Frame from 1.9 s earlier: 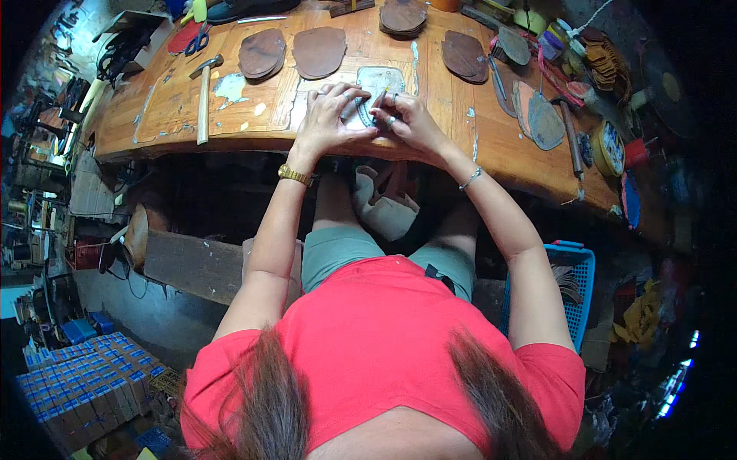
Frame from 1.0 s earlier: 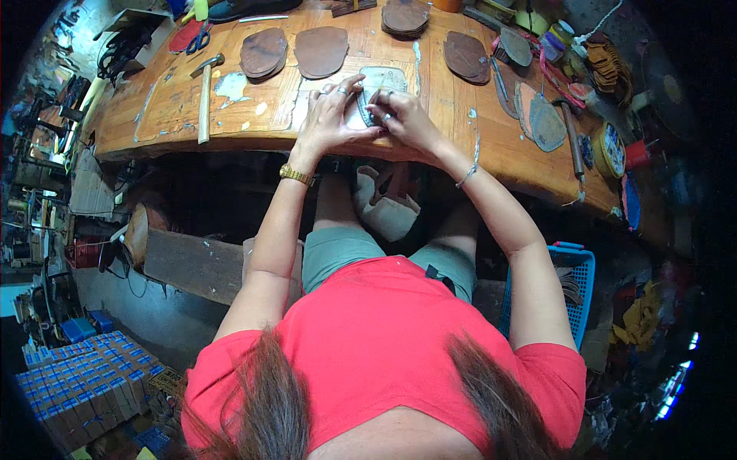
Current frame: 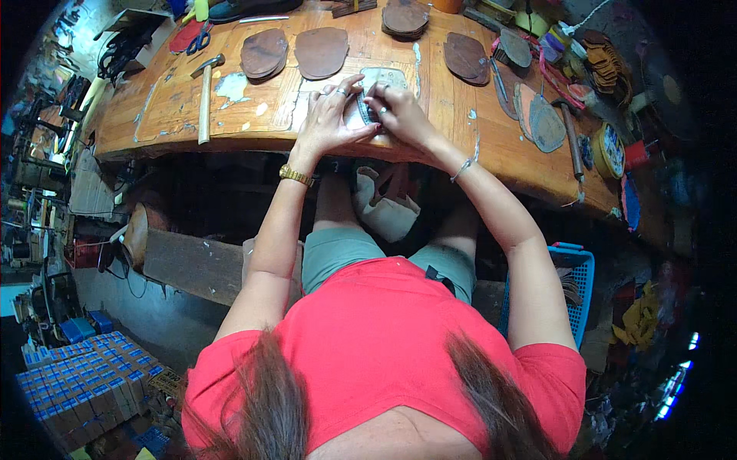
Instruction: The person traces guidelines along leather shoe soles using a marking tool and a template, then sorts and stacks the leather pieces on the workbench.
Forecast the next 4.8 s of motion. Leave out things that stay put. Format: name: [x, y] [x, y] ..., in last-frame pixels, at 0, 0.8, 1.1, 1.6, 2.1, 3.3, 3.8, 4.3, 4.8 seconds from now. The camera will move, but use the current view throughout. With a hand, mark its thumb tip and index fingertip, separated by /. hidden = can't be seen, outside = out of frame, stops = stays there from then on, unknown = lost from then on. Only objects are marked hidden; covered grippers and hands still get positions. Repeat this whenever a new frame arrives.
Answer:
pale grey sole template: [381, 90] [381, 88] [381, 87] [380, 91] [379, 104] stops
thin marking pen: [372, 94] [367, 92] [363, 93] [365, 86] [382, 67] [376, 67] [362, 73] [377, 63] [371, 66]
left hand: [375, 130]/[364, 76] [375, 127]/[360, 85] [374, 128]/[355, 102] [374, 130]/[362, 91] [377, 130]/[358, 104] [377, 129]/[358, 104] [377, 129]/[356, 105] [377, 130]/[369, 99] [377, 131]/[368, 99]
right hand: [368, 101]/[368, 98] [364, 99]/[366, 96] [364, 97]/[366, 96] [368, 93]/[367, 89] [368, 80]/[370, 85] [366, 76]/[368, 78] [357, 80]/[360, 77] [368, 72]/[369, 73] [364, 71]/[366, 71]

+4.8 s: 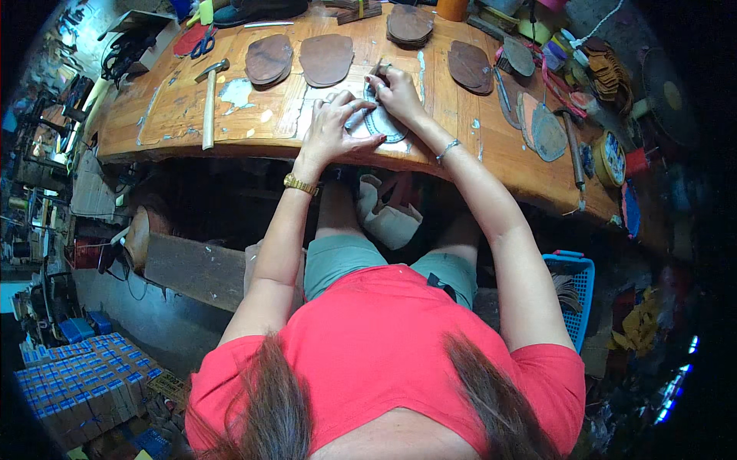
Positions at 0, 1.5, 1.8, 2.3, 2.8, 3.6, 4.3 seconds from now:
thin marking pen: [375, 74] [421, 93] [423, 95] [421, 99] [420, 101] stops
right hand: [369, 79]/[371, 79] [413, 98]/[416, 97] [416, 99]/[417, 100] [416, 103]/[416, 105] [415, 105]/[415, 106] [408, 113]/[414, 113] [410, 113]/[413, 112]

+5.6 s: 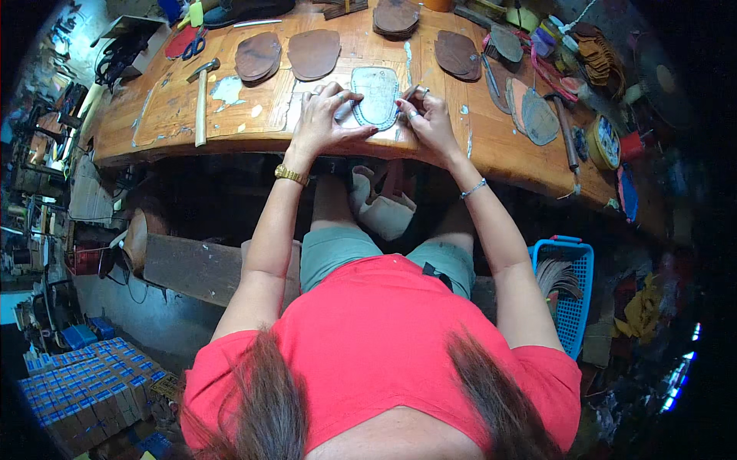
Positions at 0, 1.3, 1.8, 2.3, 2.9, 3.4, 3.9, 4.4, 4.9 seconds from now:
thin marking pen: [408, 94] [395, 106] [402, 101] [379, 109] [386, 103] [378, 105] [373, 102] [374, 94] [358, 102]
left hand: [373, 131]/[361, 99] [371, 131]/[359, 98] [367, 132]/[359, 99] [363, 132]/[360, 99] [362, 131]/[361, 98] [361, 131]/[361, 97] [361, 132]/[359, 98] [366, 129]/[358, 100] [365, 128]/[351, 86]
right hand: [397, 104]/[400, 105] [387, 116]/[391, 114] [389, 116]/[388, 117] [376, 120]/[383, 119] [378, 113]/[381, 114] [372, 116]/[374, 116] [367, 117]/[366, 114] [366, 108]/[367, 111] [356, 111]/[360, 108]

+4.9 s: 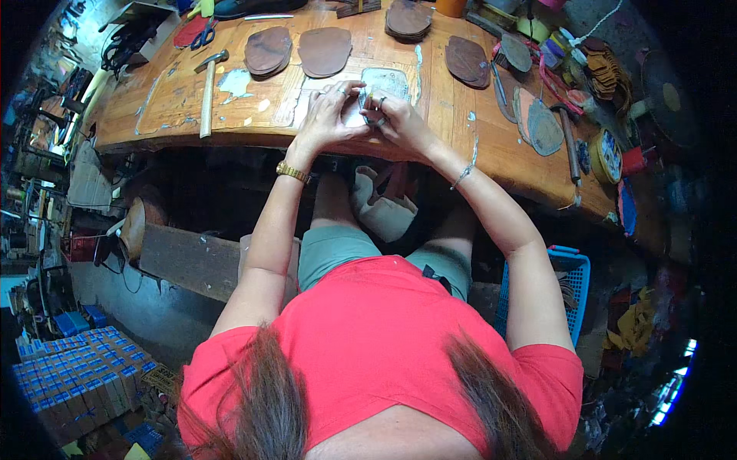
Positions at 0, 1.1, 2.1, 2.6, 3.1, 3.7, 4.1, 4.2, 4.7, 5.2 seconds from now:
pale grey sole template: [383, 91] [385, 90] [380, 101] stops
thin marking pen: [368, 102] [368, 95] [378, 79] [378, 75] [374, 76] [372, 72] [371, 73] [362, 81] [368, 75] [369, 73]
left hand: [373, 128]/[361, 86] [373, 127]/[357, 95] [371, 126]/[360, 97] [373, 126]/[358, 98] [374, 128]/[360, 97] [375, 131]/[358, 97] [373, 129]/[357, 94] [373, 130]/[357, 94] [372, 127]/[353, 104] [373, 128]/[354, 107]
right hand: [366, 111]/[369, 108] [364, 101]/[368, 98] [368, 91]/[367, 91] [367, 85]/[368, 91] [364, 89]/[369, 87] [363, 81]/[368, 84] [363, 83]/[366, 82] [360, 85]/[363, 84] [365, 79]/[365, 79] [363, 79]/[366, 78]

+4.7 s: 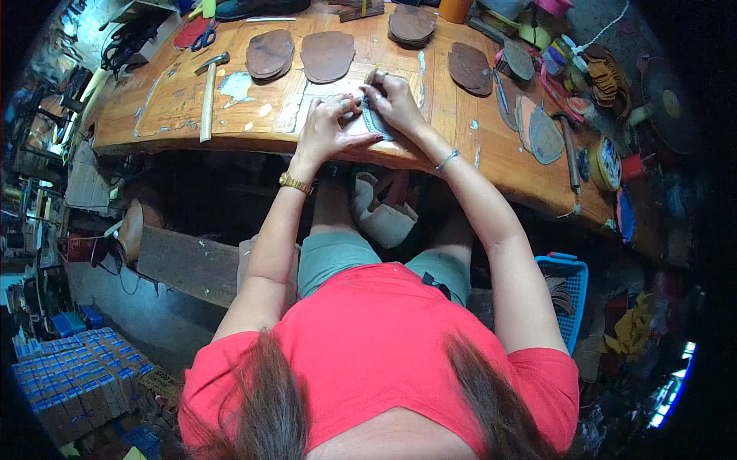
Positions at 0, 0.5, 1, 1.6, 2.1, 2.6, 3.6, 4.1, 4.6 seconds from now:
pale grey sole template: [380, 113] [381, 113] [380, 113] [386, 107] [445, 110] [465, 130] stops
thin marking pen: [370, 80] [371, 79] [365, 77] [421, 64] [487, 90] [494, 105] [484, 110] stops
brown leather sole piece: hidden hidden hidden hidden [386, 106] [386, 106] [405, 32] [408, 26] [413, 34]
left hand: [373, 134]/[354, 110] [374, 134]/[355, 113] [376, 137]/[360, 108] [376, 135]/[356, 110] [380, 138]/[358, 84] [354, 88]/[356, 80] [405, 7]/outside [412, 9]/[416, 1] [437, 29]/[421, 11]
right hand: [367, 85]/[367, 85] [365, 85]/[368, 84] [358, 83]/[364, 82] [403, 80]/[404, 73] [465, 84]/[473, 75] [478, 97]/[482, 95] [473, 101]/[477, 100] stops

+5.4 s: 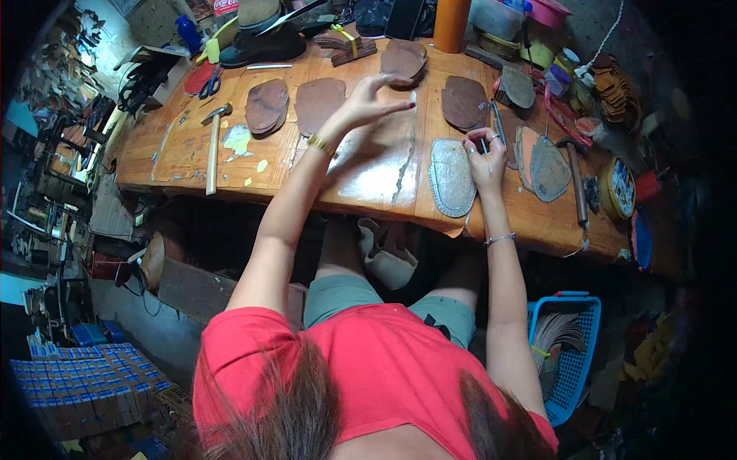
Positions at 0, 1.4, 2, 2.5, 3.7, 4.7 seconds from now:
thin marking pen: [485, 146] [491, 125] [497, 134] [502, 143] [502, 143] hidden
brown leather sole piece: [403, 60] [403, 60] [403, 60] [406, 62] [405, 55] [391, 127]
stack of brown leather soles: [403, 67] [403, 67] [403, 67] [404, 66] [404, 59] [389, 131]
left hand: [413, 106]/[409, 81] [391, 66]/[386, 53] [373, 66]/[374, 56] [376, 73]/[380, 62] [380, 71]/[374, 58] [355, 50]/[360, 49]
right hand: [468, 140]/[472, 137] [492, 140]/[508, 141] [449, 83]/[455, 83] [412, 65]/[435, 60] [406, 55]/[427, 46] [402, 74]/[420, 56]

